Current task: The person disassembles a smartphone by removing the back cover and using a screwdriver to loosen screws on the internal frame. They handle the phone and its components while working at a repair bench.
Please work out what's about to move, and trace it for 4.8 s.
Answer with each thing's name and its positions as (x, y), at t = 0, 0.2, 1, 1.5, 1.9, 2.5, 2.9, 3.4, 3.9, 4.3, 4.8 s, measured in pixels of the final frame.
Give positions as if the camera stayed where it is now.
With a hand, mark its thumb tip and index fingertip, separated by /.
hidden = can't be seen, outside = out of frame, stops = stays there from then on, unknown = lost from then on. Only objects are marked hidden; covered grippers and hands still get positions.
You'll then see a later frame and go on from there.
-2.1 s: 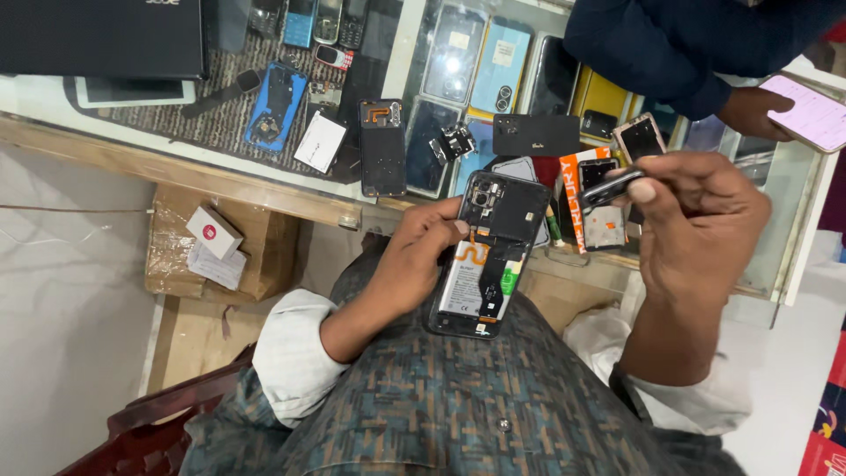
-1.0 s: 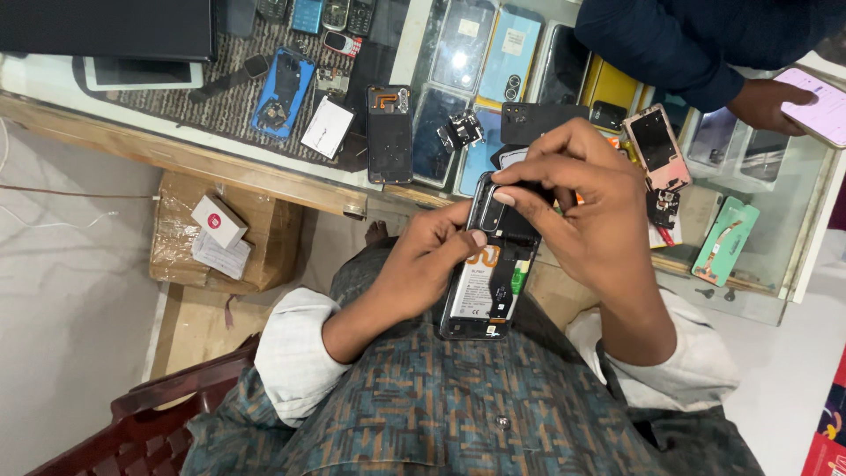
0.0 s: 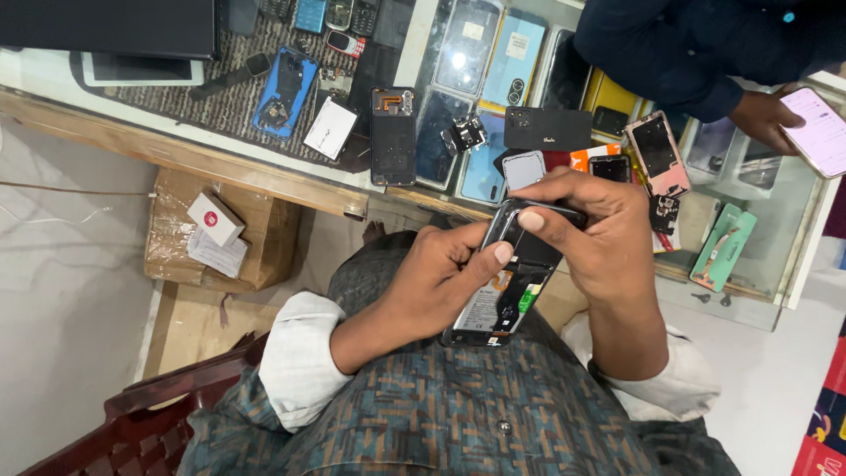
opened black smartphone: (513, 274) (506, 277) (487, 280) (457, 238) (476, 226) (505, 217) (501, 198) (495, 193) (505, 201) (512, 212) (531, 232)
small black camera lens cover: (510, 227) (503, 225) (474, 233) (431, 195) (450, 185) (491, 175) hidden hidden hidden hidden hidden
green and yellow screwdriver: hidden hidden hidden (563, 218) (573, 209) (629, 213) (556, 222) (555, 231) (572, 231) (577, 239) (589, 262)
left hand: (508, 248)/(510, 258) (502, 246)/(508, 252) (486, 204)/(505, 177) (437, 172)/(470, 140) (460, 158)/(488, 126) (518, 168)/(541, 152) (516, 176)/(535, 154) (512, 183)/(527, 162) (521, 192)/(538, 172) (525, 205)/(540, 184) (545, 225)/(558, 204)
right hand: (522, 212)/(520, 195) (518, 214)/(512, 198) (495, 202)/(487, 190) (569, 221)/(575, 213) (575, 218)/(586, 213) (639, 226)/(642, 201) (556, 232)/(576, 206) (554, 234)/(572, 220) (568, 229)/(590, 220) (576, 238)/(587, 232) (592, 260)/(598, 252)

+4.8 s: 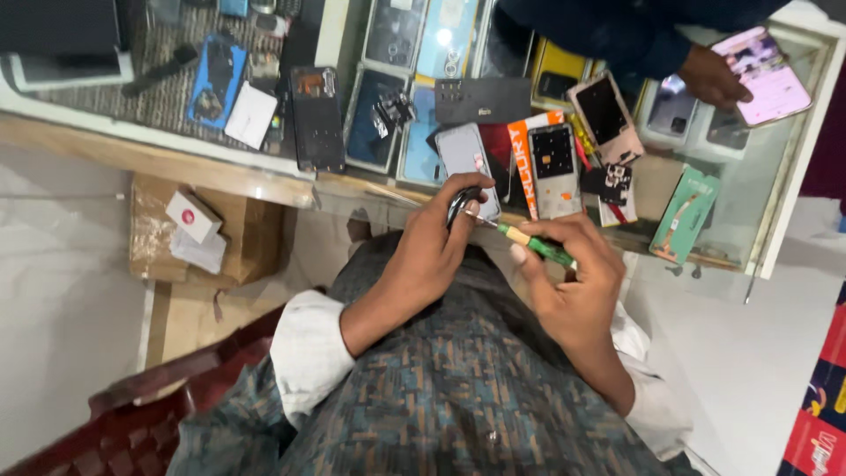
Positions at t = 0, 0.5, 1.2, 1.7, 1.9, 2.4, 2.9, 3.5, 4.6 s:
opened black smartphone: (460, 212) (468, 222) (439, 197) (443, 207) (449, 205) (412, 226) (435, 243) (455, 235) (469, 238)
small black camera lens cover: hidden hidden hidden hidden hidden (388, 179) (419, 195) (445, 192) (471, 193)
green and yellow screwdriver: (526, 241) (537, 243) (512, 222) (511, 239) (513, 241) (523, 209) (532, 201) (496, 268) (492, 256)
left hand: (474, 204)/(487, 181) (480, 210)/(487, 187) (451, 190)/(462, 164) (455, 201)/(470, 179) (460, 203)/(474, 184) (403, 168)/(445, 158) (424, 202)/(475, 171) (448, 225)/(476, 164) (459, 225)/(486, 180)
right hand: (524, 238)/(532, 229) (533, 231)/(539, 231) (510, 214)/(514, 218) (509, 236)/(510, 230) (508, 240)/(512, 233) (511, 203)/(519, 196) (519, 196)/(528, 191) (471, 224)/(475, 218) (475, 223)/(479, 210)

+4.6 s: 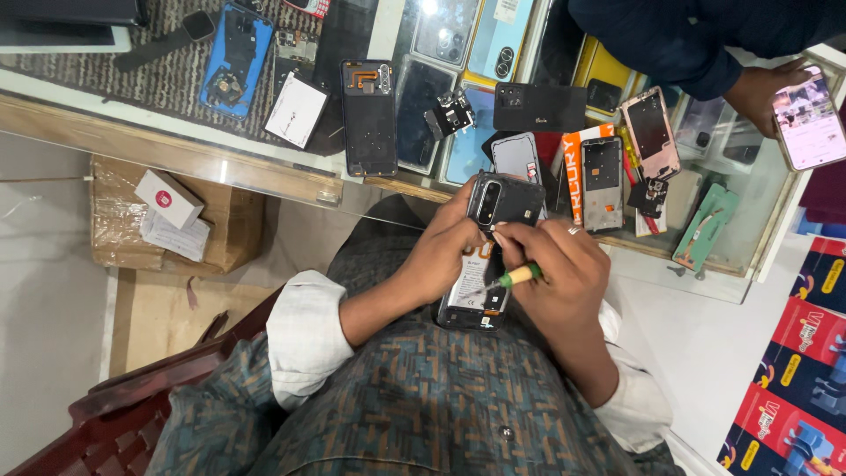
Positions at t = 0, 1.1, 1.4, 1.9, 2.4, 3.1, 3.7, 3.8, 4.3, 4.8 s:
opened black smartphone: (489, 251) (499, 246) (499, 237) (491, 207) (474, 184) (454, 172) (459, 180) (464, 187) (416, 198) (398, 241)
small black camera lens cover: (489, 202) (500, 196) (491, 188) (480, 187) (466, 186) (446, 171) (451, 178) (455, 182) (378, 156) (351, 208)
green and yellow screwdriver: (518, 275) (553, 258) (594, 231) (545, 254) (523, 237) (511, 227) (516, 228) (522, 237) (541, 195) (483, 182)
left hand: (476, 235)/(504, 188) (498, 239)/(517, 190) (516, 226)/(526, 191) (497, 207)/(505, 169) (479, 200)/(483, 147) (462, 188)/(460, 143) (466, 196)/(462, 158) (470, 198)/(469, 164) (404, 176)/(410, 130) (292, 195)/(386, 141)
right hand: (499, 238)/(507, 227) (519, 227)/(526, 217) (598, 237)/(590, 206) (551, 269)/(563, 251) (527, 251)/(541, 235) (511, 225)/(522, 221) (513, 231)/(525, 216) (533, 242)/(530, 219) (526, 192)/(534, 180) (480, 188)/(475, 173)

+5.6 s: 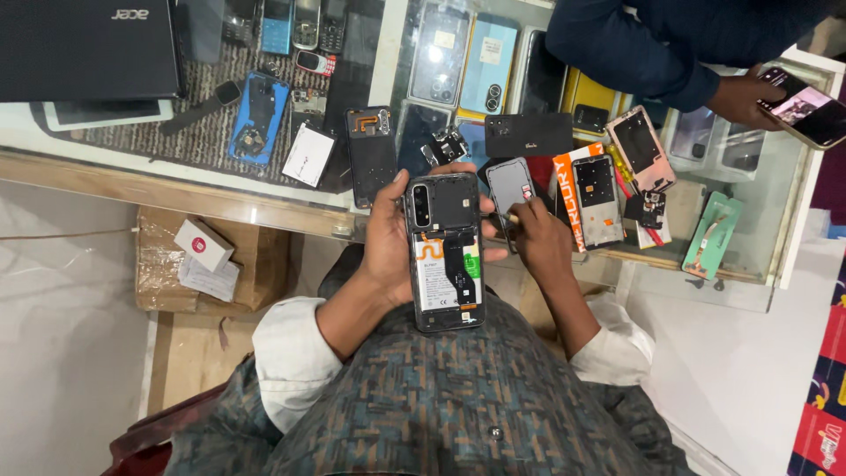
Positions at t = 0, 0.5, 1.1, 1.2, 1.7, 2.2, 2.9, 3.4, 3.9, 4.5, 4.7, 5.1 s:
opened black smartphone: (446, 253) (447, 254) (477, 241) (480, 239) (491, 235) (490, 233) (488, 226) (487, 229) (489, 226) (486, 208) (481, 193) (470, 159)
small black camera lens cover: (420, 205) (418, 211) (454, 191) (458, 186) (475, 181) (476, 179) (474, 169) (477, 171) (480, 170) (461, 168) stops
green and yellow screwdriver: (518, 218) (545, 200) (577, 194) (548, 189) (538, 189) (569, 162) (554, 166) (563, 160) (573, 147) (594, 151) (562, 197) (560, 194)
left hand: (402, 169)/(472, 166) (402, 179)/(466, 170) (481, 180)/(509, 162) (489, 182)/(513, 166) (504, 181)/(523, 176) (498, 198)/(528, 180) (495, 183)/(501, 188) (498, 185)/(507, 190) (501, 185)/(524, 178) (510, 158)/(524, 144) (505, 155)/(517, 133) (497, 150)/(502, 117)
right hand: (510, 222)/(508, 204) (522, 189)/(527, 185) (555, 186)/(561, 182) (539, 188)/(544, 177) (537, 187)/(534, 167) (528, 170)/(532, 167) (520, 159)/(533, 151) (518, 163)/(527, 159) (521, 159)/(530, 156) (586, 170)/(593, 142) (561, 205)/(581, 184) (555, 205)/(571, 185)

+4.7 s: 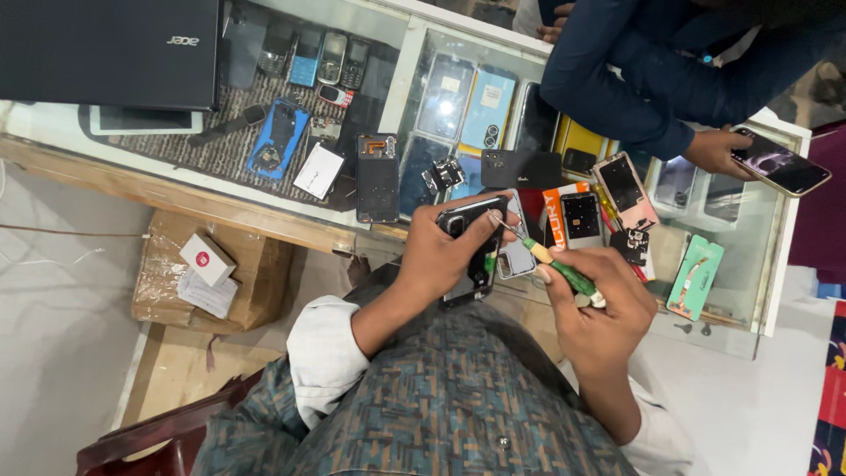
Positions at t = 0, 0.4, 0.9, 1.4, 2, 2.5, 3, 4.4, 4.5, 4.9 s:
opened black smartphone: (473, 247) (465, 216) (465, 212) (461, 207) (462, 215) (460, 216) (462, 216) (471, 222) stops
green and yellow screwdriver: (546, 257) (544, 254) (541, 244) (534, 234) (539, 238) stops
left hand: (496, 215)/(509, 196) (489, 210)/(495, 181) (485, 210)/(492, 180) (479, 204)/(483, 177) (480, 210)/(483, 184) (478, 213)/(483, 186) (484, 214)/(485, 190) (489, 223)/(488, 202) stops
right hand: (545, 264)/(563, 246) (539, 263)/(554, 247) (539, 254)/(550, 239) (532, 225)/(544, 227) (533, 230)/(538, 231) (530, 234)/(535, 232) (531, 237)/(538, 234) (531, 242)/(539, 232) (528, 245)/(536, 231) (542, 243)/(540, 228)

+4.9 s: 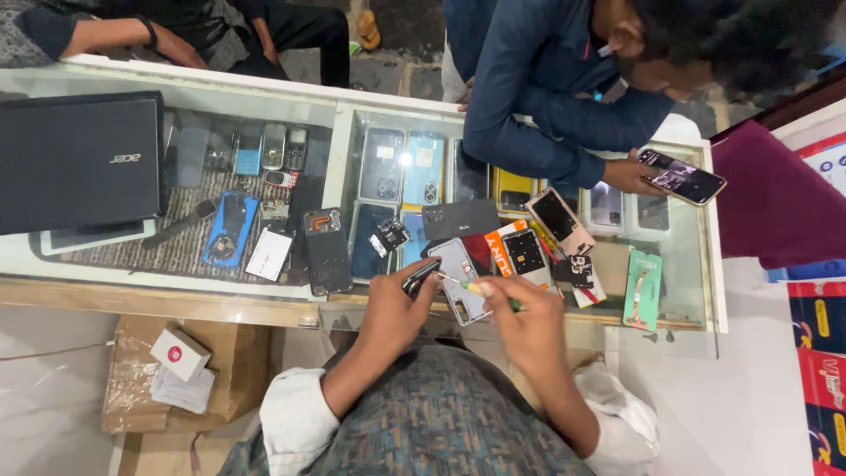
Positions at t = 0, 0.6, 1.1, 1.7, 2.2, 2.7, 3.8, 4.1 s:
opened black smartphone: (419, 279) (404, 335) (393, 327) (417, 320) (442, 320) stops
small black camera lens cover: hidden (373, 304) (362, 292) (387, 284) (420, 287) (430, 284) stops
green and yellow screwdriver: (485, 291) (516, 300) (474, 290) (517, 289) (491, 304) (504, 280) (499, 281) (498, 292)
left hand: (438, 274)/(437, 259) (381, 290)/(430, 274) (341, 291)/(422, 277) (370, 283)/(440, 269) (391, 286)/(455, 269) (408, 281)/(463, 281) stops
right hand: (489, 289)/(485, 275) (498, 291)/(505, 277) (460, 285)/(465, 280) (496, 287)/(499, 288) (464, 295)/(474, 289) (472, 297)/(480, 288) (476, 285)/(479, 284) (471, 296)/(476, 286)

